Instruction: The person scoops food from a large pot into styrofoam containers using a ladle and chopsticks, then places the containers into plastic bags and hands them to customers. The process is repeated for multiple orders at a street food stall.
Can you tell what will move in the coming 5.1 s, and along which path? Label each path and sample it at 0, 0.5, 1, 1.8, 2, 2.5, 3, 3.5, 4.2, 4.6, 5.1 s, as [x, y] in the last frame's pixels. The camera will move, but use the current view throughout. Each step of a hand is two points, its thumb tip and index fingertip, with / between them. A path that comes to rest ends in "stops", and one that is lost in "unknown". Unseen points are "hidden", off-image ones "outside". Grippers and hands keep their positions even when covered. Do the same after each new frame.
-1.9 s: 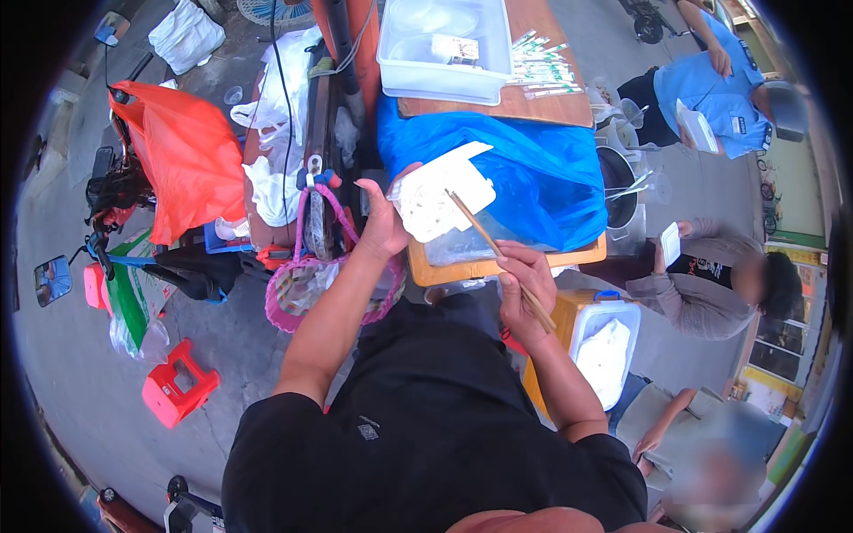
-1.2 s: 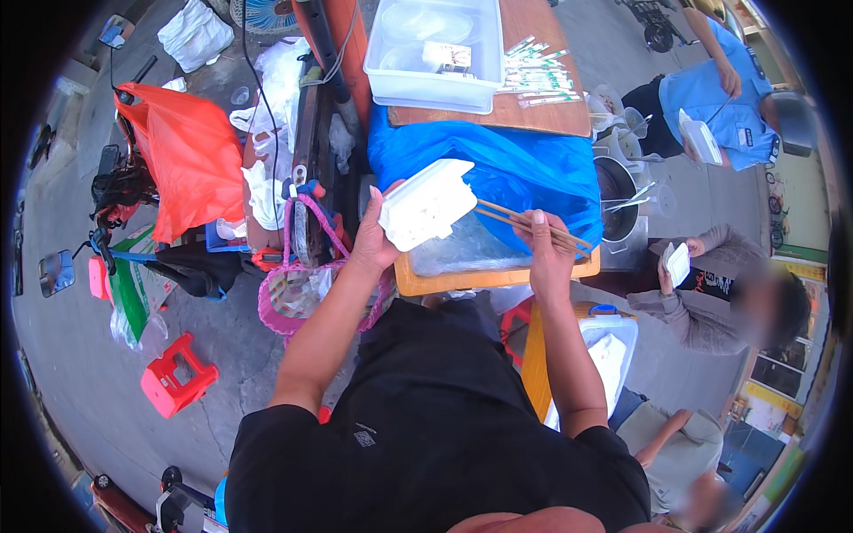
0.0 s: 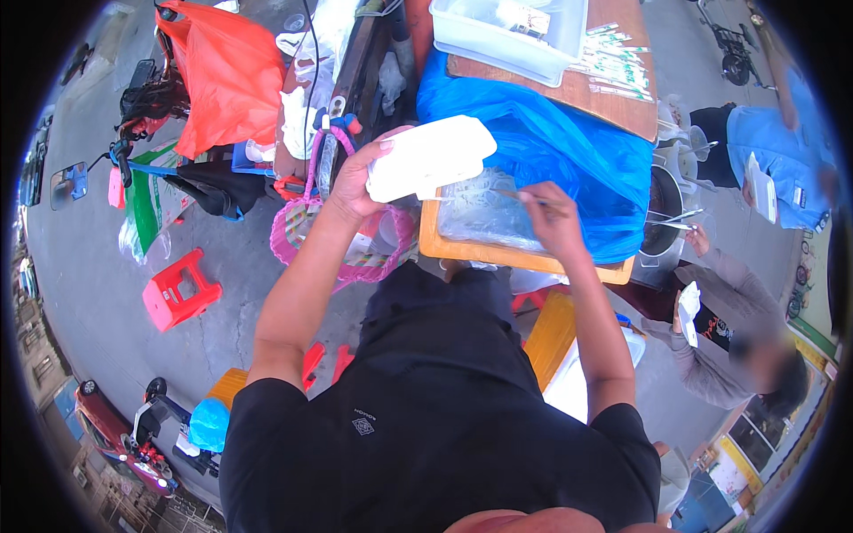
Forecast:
white styrofoam clamshell container: [429, 160] [359, 199] [341, 257] [453, 174] [530, 180] [600, 169] [634, 124] [638, 117] [629, 110] [626, 108] [644, 121]
pair of long wooden chopsticks: [513, 196] [475, 206] [431, 219] hidden hidden hidden hidden hidden hidden hidden hidden
blue plastic sheet: [553, 153] [553, 153] [553, 153] [557, 195] [553, 205] [546, 200] stops
long metal ladle: hidden hidden hidden hidden hidden hidden [678, 178] [687, 173] [684, 186] [704, 202] [648, 211]
left hand: [389, 144]/[415, 131] [302, 197]/[330, 164] [296, 256]/[317, 221] [411, 147]/[446, 124] [503, 150]/[527, 133] [593, 142]/[599, 133] [628, 100]/[627, 98] [628, 86]/[630, 92] [622, 79]/[624, 87] [619, 76]/[622, 85] [636, 77]/[645, 99]
right hand: [526, 198]/[524, 194] [450, 207]/[454, 199] outside [573, 348]/[570, 342] [555, 340]/[555, 334] [647, 272]/[645, 267] [699, 179]/[695, 196] [688, 185]/[688, 180] [673, 207]/[677, 192] [693, 220]/[698, 214] [651, 223]/[649, 219]

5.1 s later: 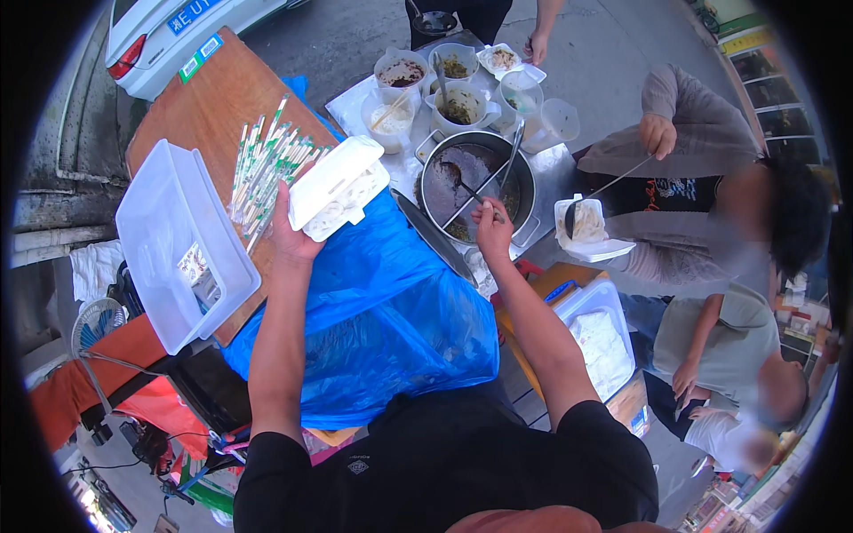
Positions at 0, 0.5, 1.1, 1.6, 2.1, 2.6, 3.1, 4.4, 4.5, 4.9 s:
white styrofoam clamshell container: [339, 188] [365, 181] [397, 174] [423, 180] [387, 175] [371, 182] [376, 182] [357, 176] [361, 176] [366, 174]
long metal ladle: [473, 195] [503, 200] [525, 193] [508, 207] [512, 205] [466, 206] [513, 204] [558, 125] [573, 123] [555, 126]
left hand: [277, 183]/[318, 164] [300, 168]/[348, 155] [328, 157]/[388, 146] [358, 159]/[418, 150] [314, 162]/[371, 146] [296, 169]/[353, 154] [301, 171]/[361, 153] [292, 167]/[342, 149] stops
right hand: [486, 204]/[483, 199] [537, 211]/[528, 206] [595, 207]/[577, 200] [545, 247]/[539, 229] [557, 231]/[547, 221] [479, 216]/[476, 211] [563, 225]/[552, 217] [581, 144]/[578, 139] [585, 131]/[583, 130] [553, 114]/[556, 113]

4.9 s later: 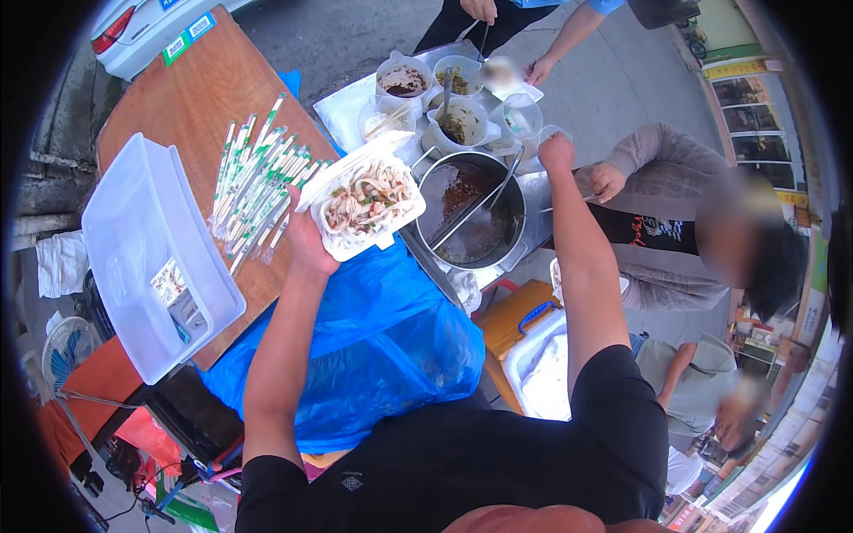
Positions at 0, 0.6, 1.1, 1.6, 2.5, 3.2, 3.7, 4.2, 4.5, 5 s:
white styrofoam clamshell container: [364, 197] [356, 202] [355, 199] [358, 190] [347, 178] [359, 186] [429, 256] [546, 364] [567, 380] [566, 365]
long metal ladle: [544, 149] [530, 146] [550, 157] [570, 171] [414, 219] [500, 215] [466, 243] [444, 241] stops
left hand: [284, 185]/[337, 167] [282, 187]/[343, 172] [288, 184]/[336, 166] [280, 181]/[339, 162] [269, 176]/[335, 146] [286, 177]/[343, 154] [371, 223]/[418, 220] [540, 345]/[549, 332] [564, 367]/[571, 356] [569, 362]/[573, 349]
right hand: [544, 138]/[546, 136] [546, 143]/[551, 147] [573, 160]/[569, 163] [598, 186]/[592, 182] [461, 307]/[437, 305] [520, 292]/[520, 278] [462, 245]/[465, 235] [554, 383]/[533, 376] [579, 401]/[558, 390] [568, 375]/[563, 369]

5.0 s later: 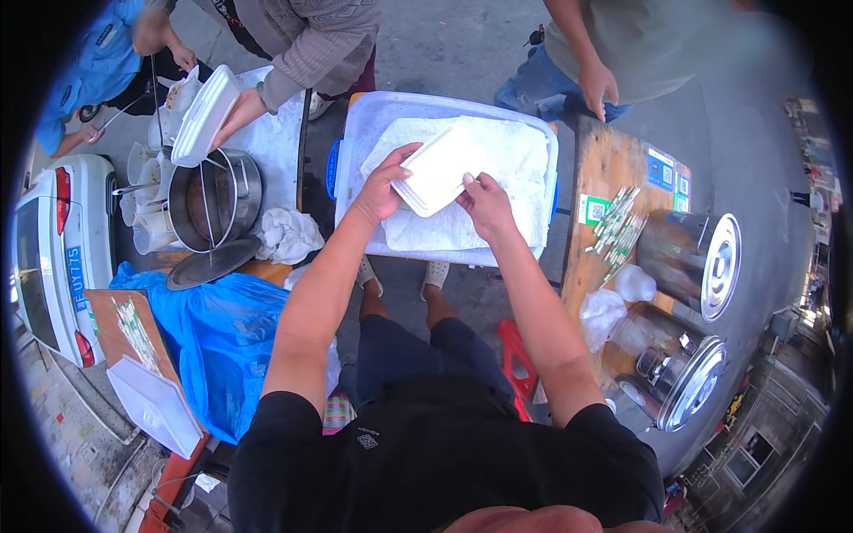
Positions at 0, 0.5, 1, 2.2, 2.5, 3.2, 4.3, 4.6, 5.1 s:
thin clear plastic bag: hidden hidden hidden hidden hidden hidden hidden [348, 294] [366, 325]
left hand: [408, 171]/[422, 145] [456, 176]/[439, 139] [451, 175]/[451, 147] [449, 172]/[450, 148] [448, 174]/[451, 149] [447, 174]/[458, 151] [347, 210]/[343, 179] [281, 361]/[275, 344] [363, 316]/[351, 286]
right hand: [465, 175]/[461, 173] [468, 170]/[462, 168] [469, 170]/[463, 171] [464, 167]/[460, 170] [464, 169]/[460, 171] [459, 172]/[458, 171] [376, 295]/[375, 292] [323, 297]/[322, 302] [375, 321]/[375, 316]

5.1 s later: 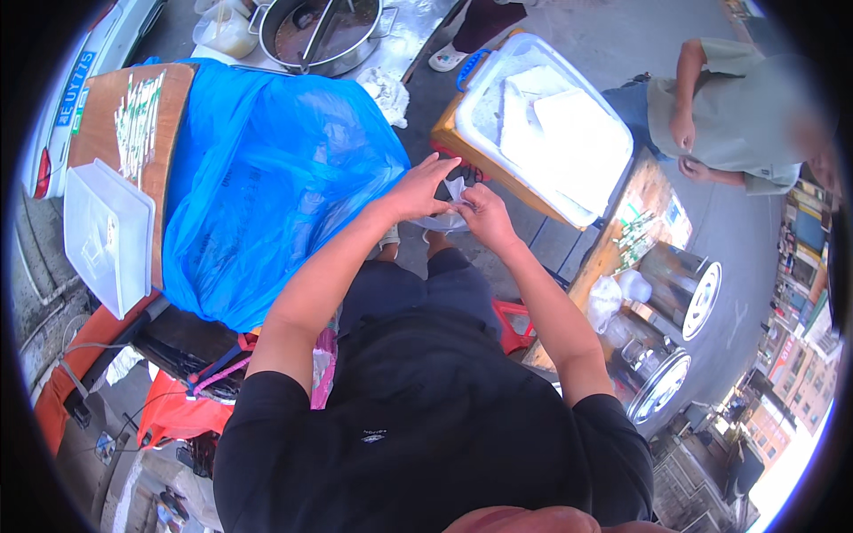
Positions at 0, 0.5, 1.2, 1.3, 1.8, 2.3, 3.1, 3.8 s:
thin clear plastic bag: [448, 208] [496, 187] [512, 157] [504, 170] [499, 187] [499, 197] [494, 181] [511, 190]
left hand: [449, 199]/[457, 164] [478, 177]/[481, 171] [495, 149]/[498, 136] [480, 155]/[478, 147] [470, 185]/[469, 181] [476, 163]/[490, 181] [453, 150]/[471, 161] [487, 207]/[481, 196]
right hand: [459, 208]/[462, 203] [547, 191]/[560, 177] [556, 191]/[548, 183] [533, 197]/[516, 187] [542, 189]/[547, 187] [517, 237]/[493, 244] [509, 192]/[506, 179] [479, 185]/[481, 182]

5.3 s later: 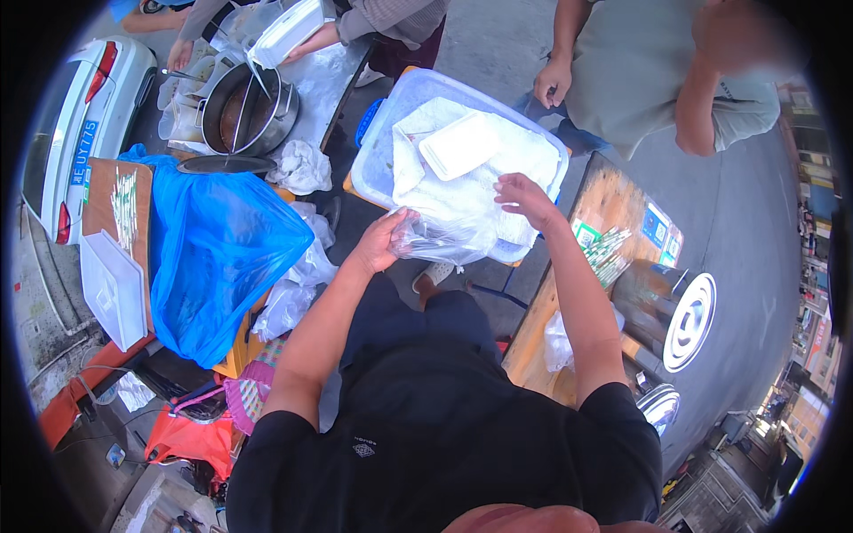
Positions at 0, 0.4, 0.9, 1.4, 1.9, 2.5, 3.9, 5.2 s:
white styrofoam clamshell container: [460, 145] [465, 146] [469, 142] [528, 139] [465, 159] [464, 162] [462, 162] [467, 151]
thin clear plastic bag: [450, 233] [461, 210] [466, 199] [466, 170] [453, 174] [463, 184] [463, 186] [464, 161]
left hand: [401, 213]/[413, 216] [440, 168]/[434, 168] [443, 158]/[441, 152] [452, 114]/[461, 116] [434, 132]/[438, 130] [448, 168]/[437, 135] [447, 168]/[442, 138] [452, 169]/[445, 142]
right hand: [498, 182]/[500, 181] [483, 138]/[490, 142] [491, 137]/[494, 139] [555, 143]/[551, 141] [478, 170]/[485, 172] [490, 188]/[486, 193] [505, 194]/[512, 189] [470, 147]/[468, 146]

